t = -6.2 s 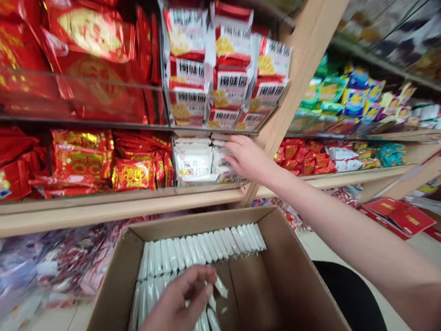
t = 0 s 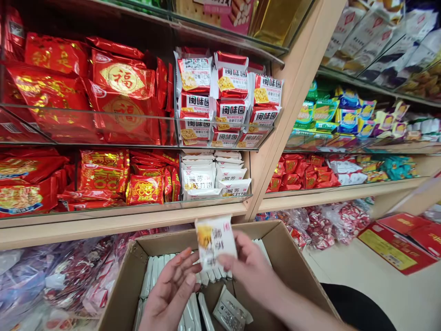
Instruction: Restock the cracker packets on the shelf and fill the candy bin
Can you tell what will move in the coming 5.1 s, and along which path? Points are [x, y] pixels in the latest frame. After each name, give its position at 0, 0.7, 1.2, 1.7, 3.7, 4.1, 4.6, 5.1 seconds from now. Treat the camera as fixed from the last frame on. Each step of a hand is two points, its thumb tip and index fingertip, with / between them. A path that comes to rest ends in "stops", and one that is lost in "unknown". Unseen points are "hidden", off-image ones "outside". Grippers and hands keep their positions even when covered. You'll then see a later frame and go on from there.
white soda cracker packet: [216, 241] [199, 177] stops
white soda cracker packet: [232, 311] [232, 311] [232, 311] [224, 307] [231, 183] [213, 162] [199, 158] [197, 158]
left hand: [195, 269]/[190, 251] [199, 275]/[199, 264] [195, 268]/[193, 260] unknown
right hand: [218, 254]/[218, 236] [210, 175]/[199, 168] [224, 283]/[226, 283] [231, 327]/[227, 299] [234, 188]/[237, 176] [215, 165]/[225, 155] [210, 157]/[217, 153] [208, 164]/[202, 158]

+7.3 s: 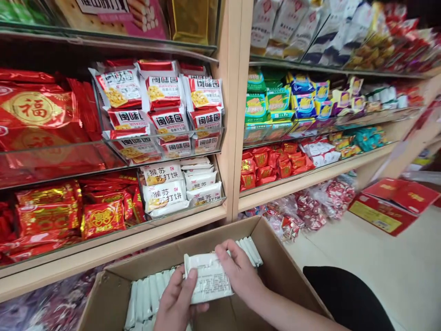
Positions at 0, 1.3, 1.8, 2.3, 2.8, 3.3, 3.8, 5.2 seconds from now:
white soda cracker packet: [208, 277] [205, 279] [222, 182] [195, 177] [194, 176] [192, 170] [195, 165] [196, 169]
left hand: [197, 267]/[196, 266] [200, 290]/[190, 274] [199, 293]/[200, 285] unknown
right hand: [216, 250]/[218, 261] [213, 284]/[214, 264] [232, 186]/[226, 172] [200, 178]/[189, 175] [199, 186]/[194, 183] [199, 174]/[197, 174] [201, 176]/[197, 170] [204, 188]/[201, 173]

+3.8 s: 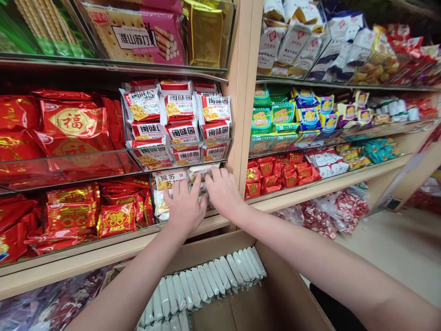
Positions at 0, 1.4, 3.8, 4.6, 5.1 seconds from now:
white soda cracker packet: hidden hidden [191, 272] [211, 199] [207, 182]
right hand: [209, 182]/[206, 176] [211, 194]/[208, 179] [206, 267]/[210, 247] [223, 191]/[226, 180] [221, 197]/[223, 190]

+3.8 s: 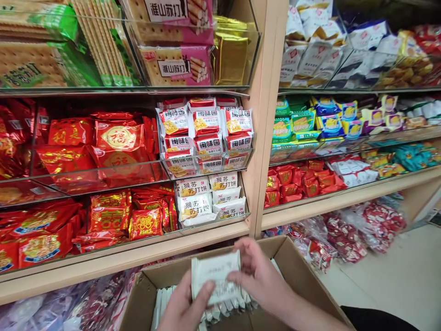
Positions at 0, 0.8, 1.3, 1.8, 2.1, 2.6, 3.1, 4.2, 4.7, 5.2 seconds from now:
white soda cracker packet: [216, 277] [235, 204] [230, 188] [229, 206] [224, 184] [225, 195] [228, 195] stops
right hand: [232, 272]/[234, 253] [248, 198]/[249, 187] [244, 203]/[245, 196] [248, 216]/[249, 191] [241, 197]/[233, 185] [244, 200]/[234, 193] [237, 209]/[229, 197] unknown

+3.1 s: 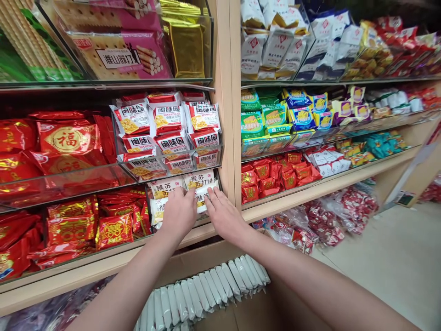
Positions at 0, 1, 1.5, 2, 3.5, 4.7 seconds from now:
white soda cracker packet: hidden hidden hidden outside [213, 266] [203, 183]
left hand: [197, 198]/[196, 189] [147, 307]/[153, 289] unknown

